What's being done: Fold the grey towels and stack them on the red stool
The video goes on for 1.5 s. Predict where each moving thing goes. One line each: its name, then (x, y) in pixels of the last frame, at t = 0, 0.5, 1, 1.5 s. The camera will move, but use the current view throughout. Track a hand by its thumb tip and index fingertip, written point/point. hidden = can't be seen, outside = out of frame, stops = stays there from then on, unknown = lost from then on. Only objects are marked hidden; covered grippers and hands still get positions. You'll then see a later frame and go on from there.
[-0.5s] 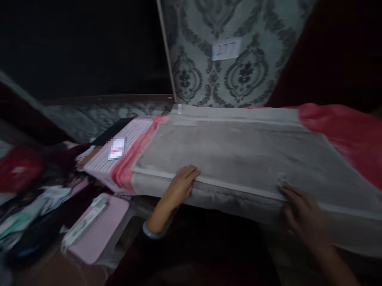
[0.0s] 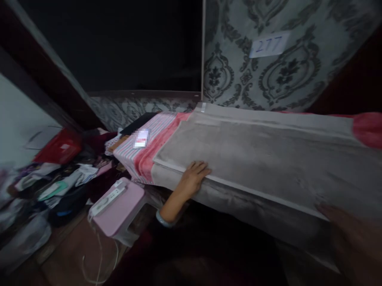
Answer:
right hand: (328, 222)/(317, 201) (321, 214)/(303, 200) (340, 216)/(329, 195) outside/(370, 210)

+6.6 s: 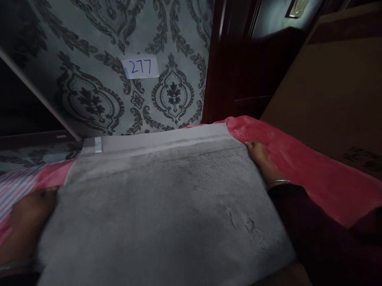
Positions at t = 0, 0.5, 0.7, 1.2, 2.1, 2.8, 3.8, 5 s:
grey towel: (160, 213) (161, 204) (161, 204) (161, 204) (161, 204) (197, 213) (199, 221) (197, 201)
right hand: (246, 142)/(247, 146) (214, 153)/(212, 143) (186, 180)/(181, 165) (259, 168)/(256, 156) (274, 210)/(263, 186) outside/(196, 272) (168, 209)/(154, 203) (198, 198)/(189, 183)

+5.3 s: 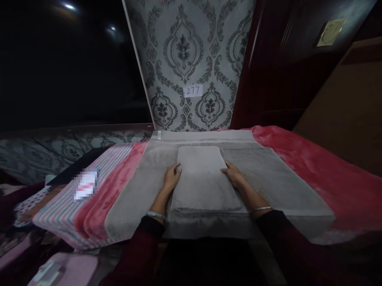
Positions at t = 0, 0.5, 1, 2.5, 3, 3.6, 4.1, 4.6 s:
right hand: (220, 169)/(217, 162) (224, 171)/(221, 164) (226, 178)/(225, 168) (225, 180)/(226, 165) (204, 158)/(201, 148) (203, 157)/(203, 150) (207, 155)/(208, 149) (207, 154)/(209, 149)

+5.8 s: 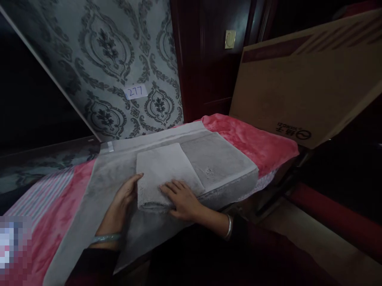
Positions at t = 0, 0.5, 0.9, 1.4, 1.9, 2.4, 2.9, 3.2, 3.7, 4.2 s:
grey towel: (186, 171) (184, 168) (172, 172) (180, 169) stops
right hand: (168, 214)/(159, 187) (183, 194)/(167, 180) (162, 203)/(149, 191) (161, 203)/(157, 185) (166, 209)/(160, 191) (171, 209)/(165, 194) (163, 210)/(156, 196) (179, 221)/(170, 206) (193, 155)/(192, 147) (204, 141)/(203, 137)

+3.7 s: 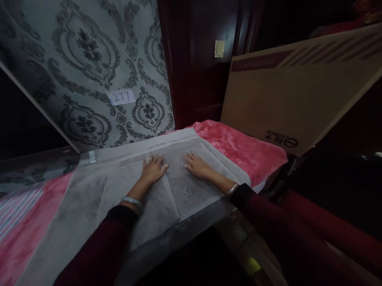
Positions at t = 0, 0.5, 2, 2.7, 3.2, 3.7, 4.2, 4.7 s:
grey towel: (169, 184) (169, 184) (168, 187) (153, 196) (149, 195) stops
left hand: (166, 166)/(163, 159) (171, 171)/(168, 163) (145, 174)/(150, 172) (145, 183)/(145, 175) (131, 191)/(133, 185) (133, 200)/(135, 188) (133, 201)/(131, 188) (136, 210)/(126, 193)
right hand: (183, 166)/(182, 157) (195, 149)/(195, 145) (201, 158)/(195, 155) (171, 175)/(168, 170) (182, 177)/(180, 174) (182, 185)/(179, 178) (190, 217)/(179, 193) (196, 219)/(179, 203)

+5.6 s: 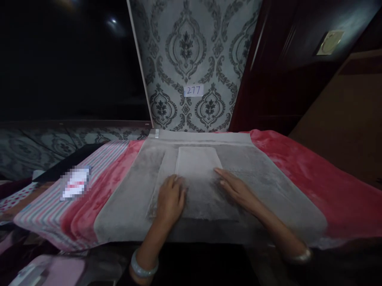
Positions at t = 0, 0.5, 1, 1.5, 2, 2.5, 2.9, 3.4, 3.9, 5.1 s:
grey towel: (194, 181) (194, 181) (194, 181) (194, 181) (194, 181) (192, 183) (192, 179) (191, 173) (195, 184) (195, 185)
left hand: (183, 190)/(184, 179) (193, 209)/(192, 188) (191, 212)/(192, 190) (192, 208)/(191, 188) (188, 210)/(190, 192) (155, 204)/(148, 191) (164, 211)/(161, 216) (169, 192)/(165, 191) (162, 162)/(160, 158) (165, 163)/(159, 166)
right hand: (220, 183)/(212, 171) (180, 163)/(178, 155) (183, 153)/(181, 149) (178, 164)/(178, 156) (180, 156)/(179, 152) (182, 156)/(181, 151) (185, 151)/(185, 148) (200, 131)/(203, 130) (224, 161)/(223, 164) (225, 164)/(221, 162)

